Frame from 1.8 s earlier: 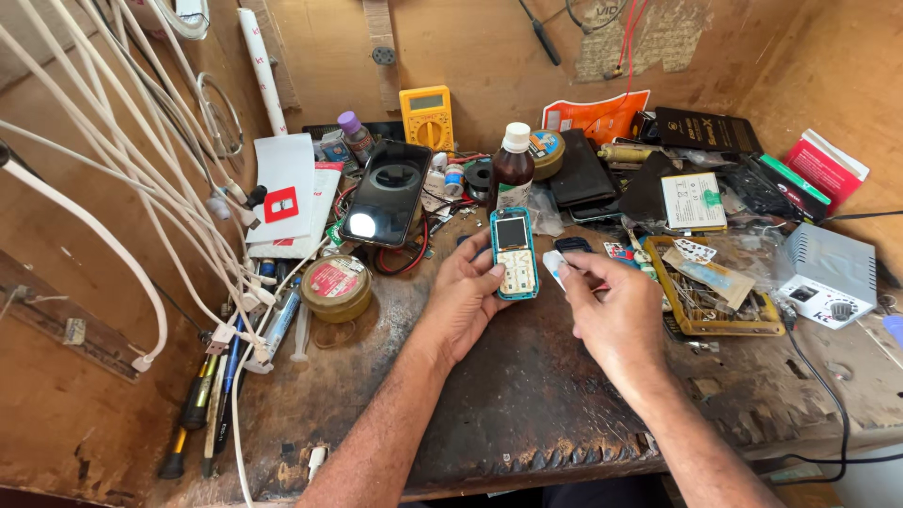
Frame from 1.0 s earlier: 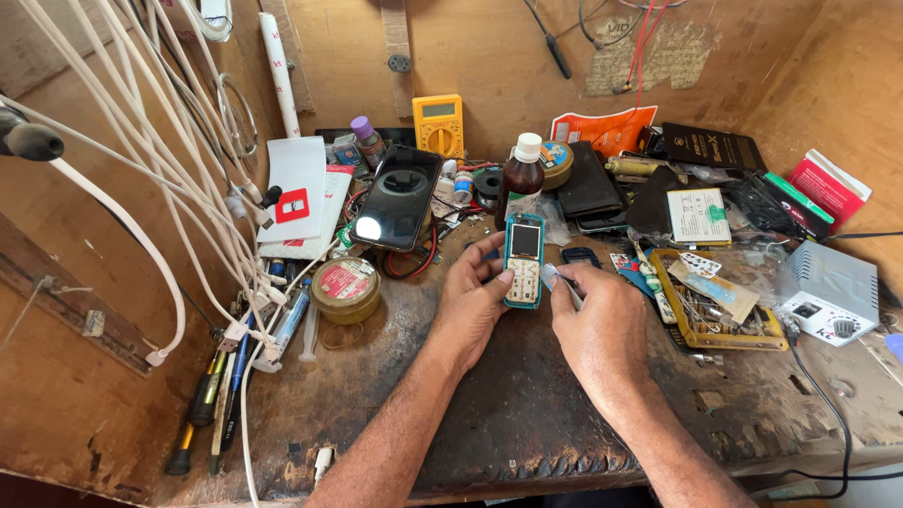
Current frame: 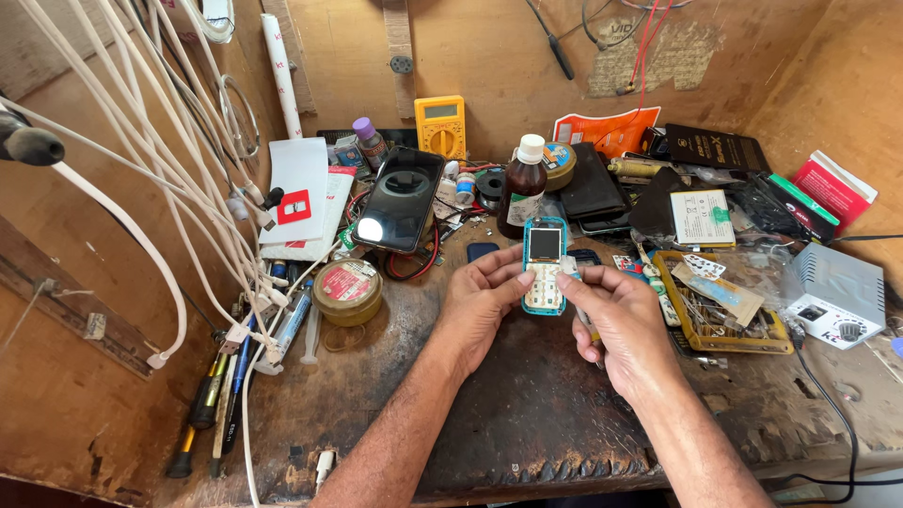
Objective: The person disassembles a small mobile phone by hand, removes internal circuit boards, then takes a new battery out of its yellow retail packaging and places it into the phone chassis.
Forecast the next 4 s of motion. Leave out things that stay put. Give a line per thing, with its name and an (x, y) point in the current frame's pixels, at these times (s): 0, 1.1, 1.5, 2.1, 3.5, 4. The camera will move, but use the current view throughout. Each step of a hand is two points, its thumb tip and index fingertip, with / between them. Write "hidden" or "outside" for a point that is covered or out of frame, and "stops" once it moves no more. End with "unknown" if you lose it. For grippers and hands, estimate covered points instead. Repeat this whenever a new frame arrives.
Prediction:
phone circuit board with screen and keypad: (545, 267) (550, 273) (539, 280) (524, 276) (517, 272) (521, 268)
teal plastic phone chassis: (545, 268) (553, 273) (546, 278) (567, 262) (585, 265) (585, 265)
flat metal pry tool with blue band: (578, 292) (587, 267) (570, 271) (593, 249) (640, 263) (589, 288)
left hand: (530, 278)/(528, 251) (526, 271)/(529, 245) (557, 309)/(548, 248) (527, 280)/(537, 253) (497, 255)/(524, 245) (504, 256)/(526, 237)
right hand: (565, 284)/(563, 284) (579, 276)/(579, 272) (553, 286)/(555, 272) (573, 264)/(580, 253) (623, 276)/(643, 256) (549, 293)/(549, 301)

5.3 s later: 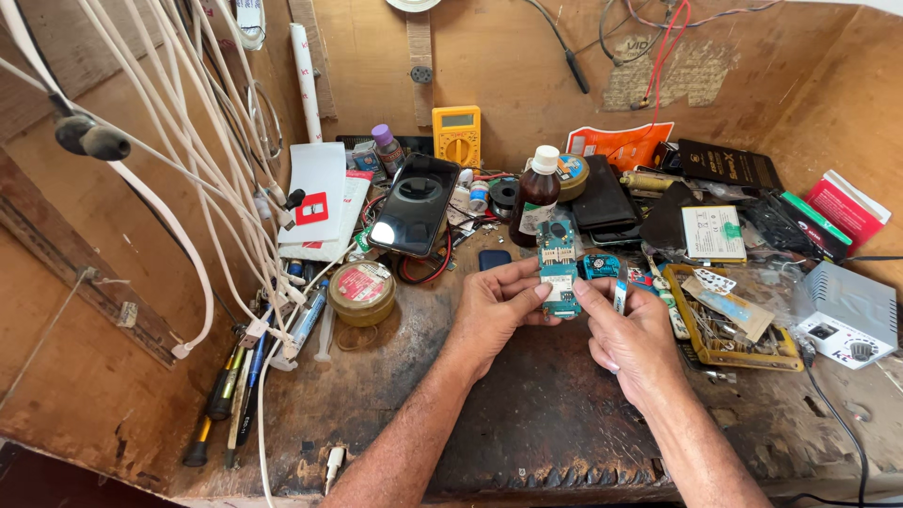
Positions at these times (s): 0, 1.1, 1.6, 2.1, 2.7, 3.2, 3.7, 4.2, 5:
phone circuit board with screen and keypad: (559, 268) (556, 277) (556, 279) (557, 278) (554, 280) (547, 286) (543, 291) (544, 294) (554, 308)
flat metal pry tool with blue band: (619, 298) (621, 299) (619, 301) (620, 301) (619, 301) (610, 303) (619, 306) (593, 279) (584, 281)
left hand: (546, 286)/(550, 259) (536, 273)/(544, 260) (537, 277)/(539, 260) (537, 275)/(540, 261) (528, 270)/(535, 248) (531, 269)/(542, 233) (531, 270)/(540, 240) (534, 273)/(542, 240) (549, 290)/(561, 251)
right hand: (583, 290)/(581, 298) (581, 295)/(577, 302) (579, 297)/(575, 303) (579, 297)/(575, 303) (578, 298)/(575, 303) (570, 303)/(566, 310) (632, 273)/(590, 276) (590, 285)/(597, 264) (570, 280)/(571, 250)

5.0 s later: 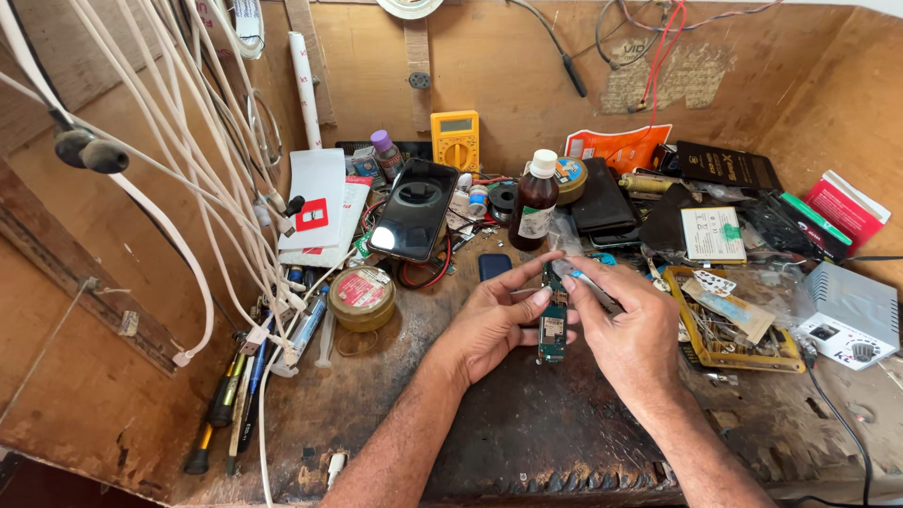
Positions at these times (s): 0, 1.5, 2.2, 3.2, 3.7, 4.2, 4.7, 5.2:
phone circuit board with screen and keypad: (553, 312) (552, 320) (555, 313) (553, 309) (565, 285) (572, 284) stops
flat metal pry tool with blue band: (583, 285) (583, 297) (597, 285) (597, 288) (630, 294) (656, 287) (662, 289) (663, 290)
left hand: (548, 294)/(559, 255) (546, 297)/(563, 264) (548, 298)/(561, 257) (551, 297)/(552, 263) (582, 317)/(559, 258) (582, 309)/(562, 271) stops
right hand: (568, 284)/(569, 254) (562, 294)/(562, 267) (592, 285)/(598, 262) (590, 288)/(596, 268) (587, 287)/(580, 277) (614, 276)/(604, 285) stops

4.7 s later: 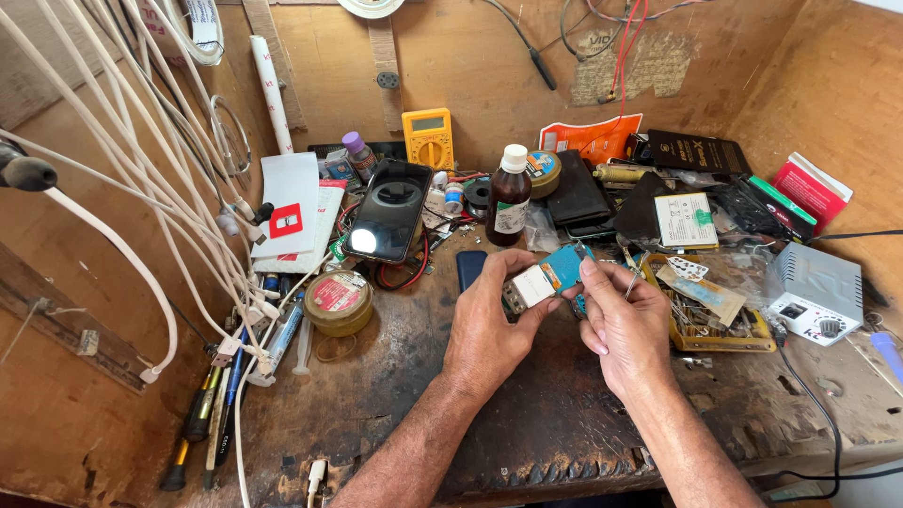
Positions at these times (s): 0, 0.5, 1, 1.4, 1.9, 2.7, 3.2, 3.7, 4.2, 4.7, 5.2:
left hand: (556, 300)/(526, 257) (550, 300)/(520, 261) (547, 300)/(518, 261) (550, 299)/(519, 259) (552, 302)/(522, 262) (553, 312)/(535, 278) (556, 313)/(537, 284) stops
right hand: (592, 269)/(580, 271) (592, 268)/(579, 271) (590, 269)/(577, 269) (588, 269)/(575, 271) (597, 263)/(576, 274) (584, 269)/(572, 275) (580, 275)/(569, 271) stops

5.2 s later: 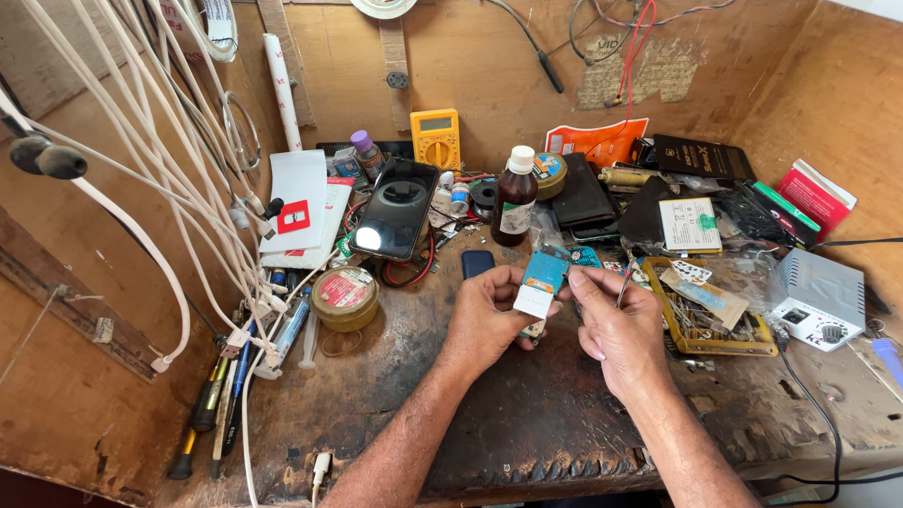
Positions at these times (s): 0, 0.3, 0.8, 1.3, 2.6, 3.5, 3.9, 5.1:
flat metal pry tool with blue band: (624, 285) (624, 285) (622, 285) (620, 283) (619, 283) (606, 265) (595, 269) (610, 264)
left hand: (556, 309)/(543, 290) (540, 302)/(538, 278) (533, 297)/(531, 273) (534, 297)/(530, 273) (517, 273)/(529, 271) (533, 287)/(532, 259) (524, 273)/(521, 256) (540, 293)/(536, 269)
right hand: (581, 278)/(570, 274) (577, 280)/(568, 272) (575, 281)/(566, 272) (575, 282)/(564, 273) (574, 280)/(563, 272) (560, 265)/(556, 258) (545, 273)/(539, 264) (558, 263)/(553, 257)

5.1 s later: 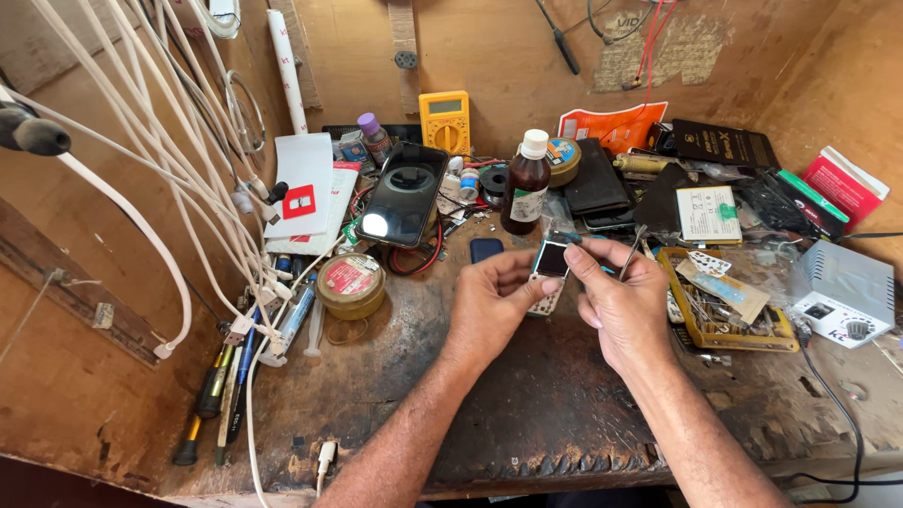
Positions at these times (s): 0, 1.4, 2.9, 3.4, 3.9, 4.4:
phone circuit board with screen and keypad: (550, 274) (549, 271) (517, 253) (516, 249) (522, 265) (522, 265)
flat metal pry tool with blue band: (629, 255) (631, 256) (573, 294) (604, 279) (594, 280) (594, 281)
left hand: (555, 284)/(550, 260) (550, 283)/(550, 261) (526, 255)/(514, 224) (503, 248)/(523, 230) stops
right hand: (574, 253)/(569, 247) (581, 251)/(575, 248) (544, 284)/(549, 276) (570, 265)/(576, 272) (559, 272)/(563, 277) (555, 273)/(558, 274)

